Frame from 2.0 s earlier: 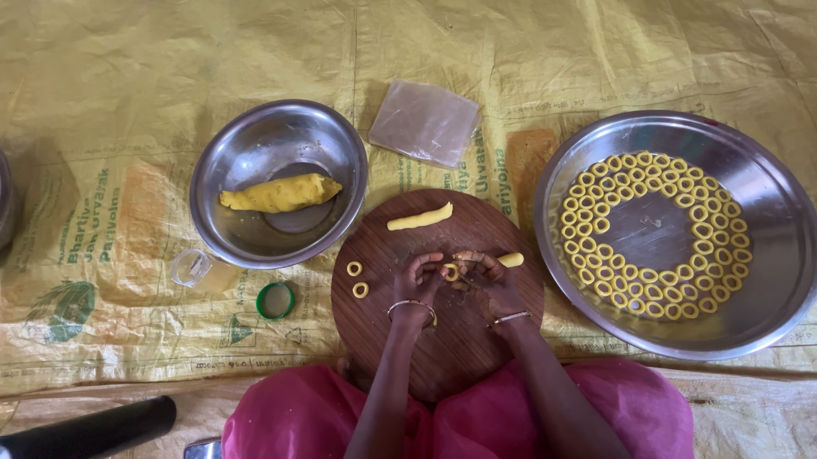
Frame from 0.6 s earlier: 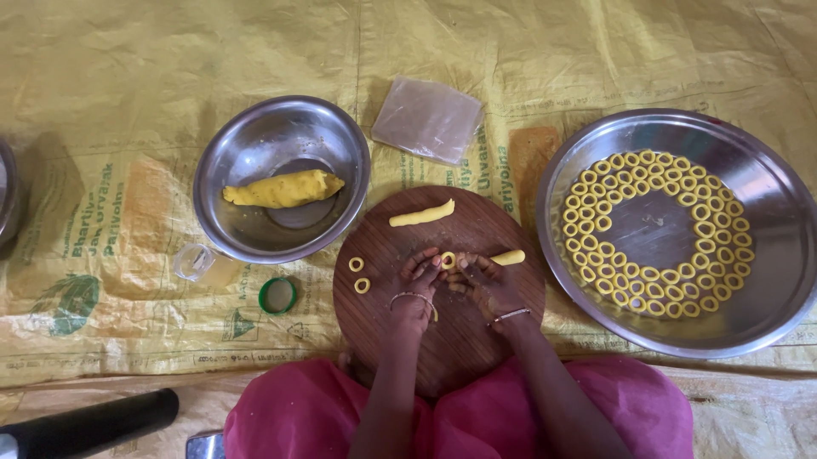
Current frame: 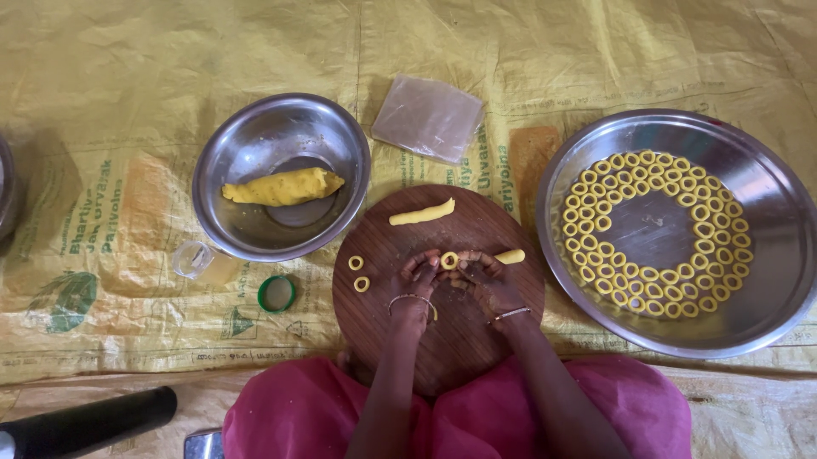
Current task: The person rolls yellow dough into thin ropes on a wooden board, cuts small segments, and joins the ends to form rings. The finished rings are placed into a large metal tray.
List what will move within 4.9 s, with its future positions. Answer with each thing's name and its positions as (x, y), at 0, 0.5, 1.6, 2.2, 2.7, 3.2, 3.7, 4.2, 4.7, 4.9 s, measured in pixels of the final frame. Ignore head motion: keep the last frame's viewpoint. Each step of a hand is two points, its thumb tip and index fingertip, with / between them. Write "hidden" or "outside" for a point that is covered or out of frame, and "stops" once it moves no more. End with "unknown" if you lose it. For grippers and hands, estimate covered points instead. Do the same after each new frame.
yellow dough ring: (449, 260) (450, 260) (524, 252) (660, 220) (656, 208) (651, 213) (644, 213) (640, 211) (640, 215) (635, 200)
left hand: (437, 258)/(437, 252) (445, 261)/(441, 252) (462, 274)/(456, 260) (577, 309)/(542, 269) (574, 288)/(567, 278) (579, 287)/(573, 282) (577, 287)/(571, 282) stops
right hand: (465, 264)/(459, 258) (464, 265)/(462, 257) (501, 250)/(502, 238) (658, 223)/(670, 218) (645, 216)/(652, 210) (660, 218)/(659, 214) (652, 224)/(665, 208) (651, 222)/(659, 207) (651, 220)/(655, 218) (654, 218)/(654, 209)

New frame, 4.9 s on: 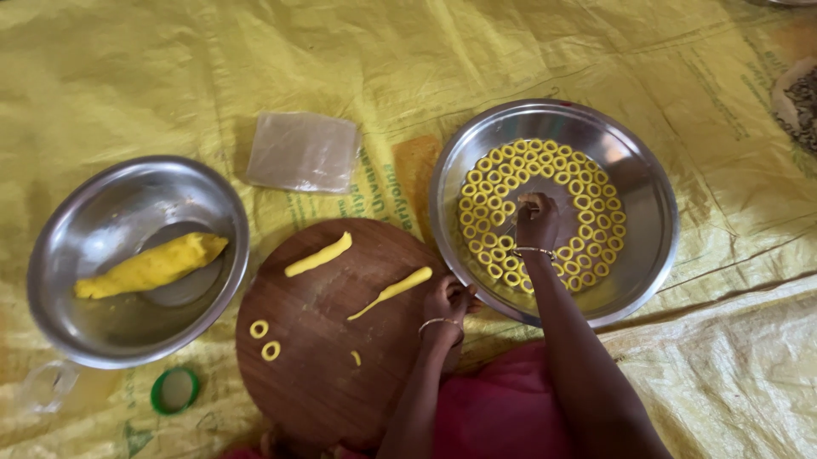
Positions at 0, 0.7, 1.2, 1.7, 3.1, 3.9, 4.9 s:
yellow dough ring: (271, 351) (262, 347) (250, 344) (390, 258) hidden hidden hidden
yellow dough ring: (259, 329) (259, 329) (259, 329) (259, 329) (259, 329) (251, 318) (359, 281)
left hand: (473, 290)/(466, 282) (263, 344)/(254, 341) (261, 346)/(253, 338) (385, 260)/(371, 248) (402, 277)/(389, 258) (248, 327)/(245, 314) (354, 281)/(345, 272)
right hand: (522, 205)/(520, 197) (431, 241)/(421, 233) (420, 252)/(408, 242) (405, 246)/(386, 247) (517, 180)/(522, 178) (456, 222)/(451, 213) (379, 280)/(367, 272)

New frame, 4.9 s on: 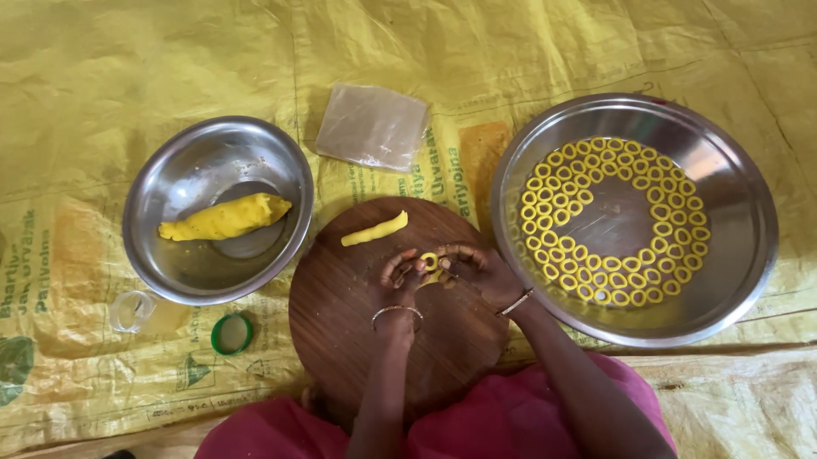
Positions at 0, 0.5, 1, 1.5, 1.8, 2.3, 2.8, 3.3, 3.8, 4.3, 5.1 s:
yellow dough ring: (429, 261) (601, 191) hidden hidden hidden hidden hidden hidden hidden hidden hidden
tapered yellow dough rope: (433, 277) (433, 277) (433, 277) (433, 277) (433, 277) (456, 267) (417, 316) (413, 319) (406, 324) (412, 327) (421, 330)
small yellow dough scrap: (408, 328) (408, 328) (408, 328) (408, 328) (408, 328) (410, 324) (386, 322) (360, 319) hidden hidden hidden
left hand: (423, 261)/(415, 251) (432, 264)/(430, 254) (440, 269)/(440, 259) (416, 274)/(417, 262) (401, 289)/(399, 280) (421, 318)/(417, 301) (405, 307)/(405, 297) (382, 309)/(382, 286) (379, 306)/(382, 285) (335, 295)/(338, 284) (381, 323)/(341, 283)
right hand: (447, 265)/(437, 255) (576, 188)/(583, 181) (620, 184)/(624, 179) (626, 189)/(629, 181) (585, 189)/(589, 177) (480, 271)/(469, 253) (440, 327)/(425, 298) (423, 328)/(424, 304) (413, 340)/(415, 316) (373, 315)/(369, 276) (419, 375)/(406, 336)

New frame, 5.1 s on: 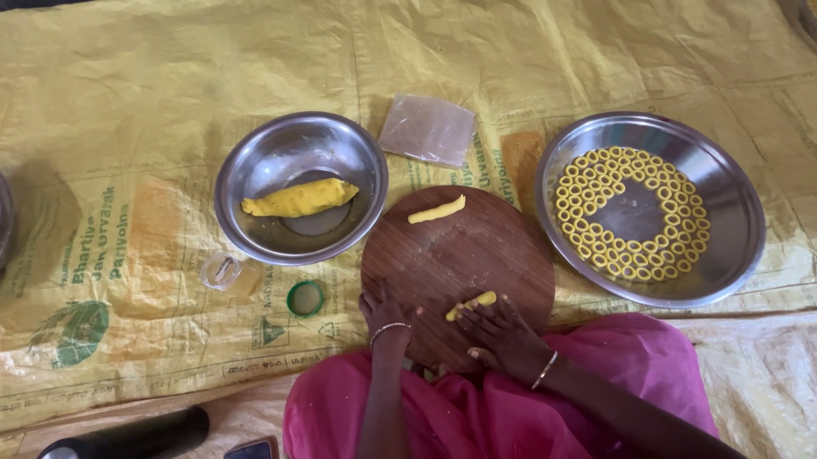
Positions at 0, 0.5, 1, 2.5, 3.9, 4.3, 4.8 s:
tapered yellow dough rope: (471, 306) (449, 259) (476, 280) (468, 261) (464, 267) stops
left hand: (420, 313)/(381, 277) (427, 342)/(389, 287) (411, 320)/(384, 286) (413, 307)/(383, 285) (413, 308)/(380, 286) (415, 321)/(382, 289) (414, 312)/(379, 288)
right hand: (469, 349)/(457, 312) (444, 247)/(454, 212) (447, 314)/(444, 278) (422, 290)/(420, 257) (426, 297)/(426, 264) (437, 310)/(434, 276) (432, 306)/(431, 272)

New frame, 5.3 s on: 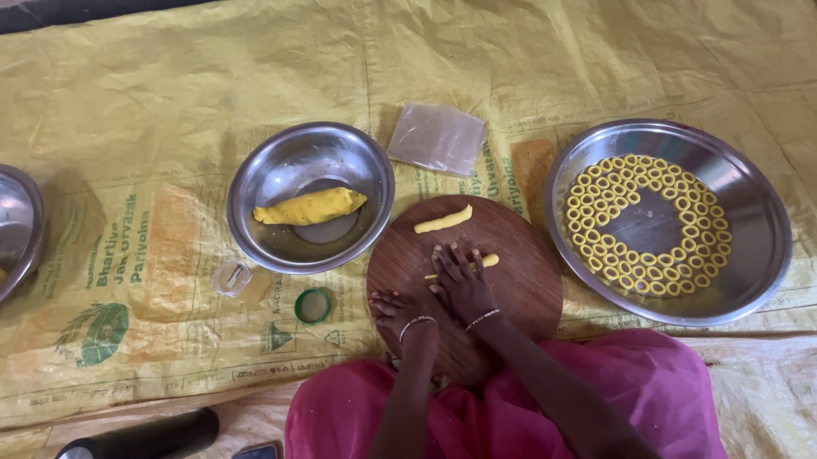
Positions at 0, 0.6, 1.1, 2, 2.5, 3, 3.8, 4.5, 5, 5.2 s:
tapered yellow dough rope: (468, 266) (470, 267) (476, 272) (478, 283) (482, 266) (472, 273) (435, 280) (469, 273) (469, 262) (470, 265)
right hand: (434, 289)/(437, 256) (436, 287)/(440, 254) (443, 295)/(448, 262) (454, 318)/(456, 282) (462, 281)/(455, 255) (465, 287)/(462, 271) (440, 290)/(432, 271) (500, 279)/(486, 258) (442, 282)/(444, 250) (446, 291)/(446, 260)

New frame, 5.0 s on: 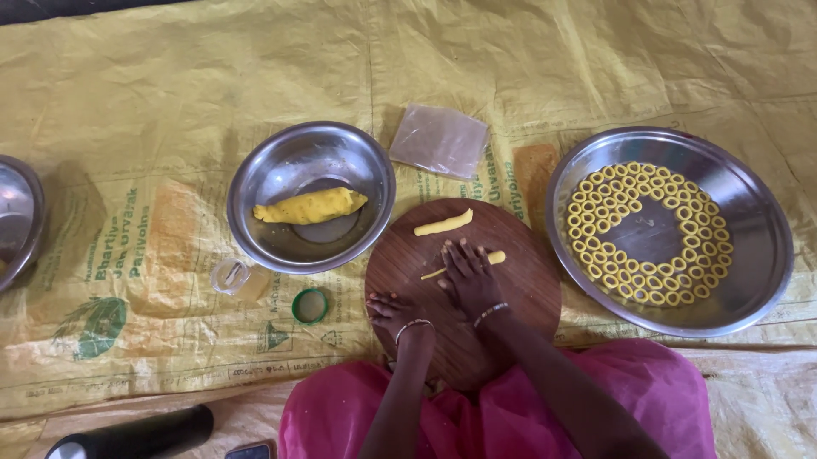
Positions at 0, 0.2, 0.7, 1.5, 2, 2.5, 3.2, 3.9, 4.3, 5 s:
left hand: (413, 323)/(388, 292) (413, 323)/(388, 292) (418, 327)/(389, 291) (415, 321)/(388, 290) (416, 320)/(391, 291) (413, 312)/(390, 286) (419, 321)/(392, 285) (415, 323)/(390, 285) (419, 337)/(393, 291) (436, 290)/(432, 279)
right hand: (441, 283)/(445, 251) (446, 293)/(446, 261) (442, 279)/(445, 247) (458, 309)/(458, 275) (454, 295)/(456, 261) (459, 302)/(463, 269) (455, 280)/(460, 250) (458, 283)/(461, 253) (494, 293)/(483, 266) (507, 284)/(501, 268)

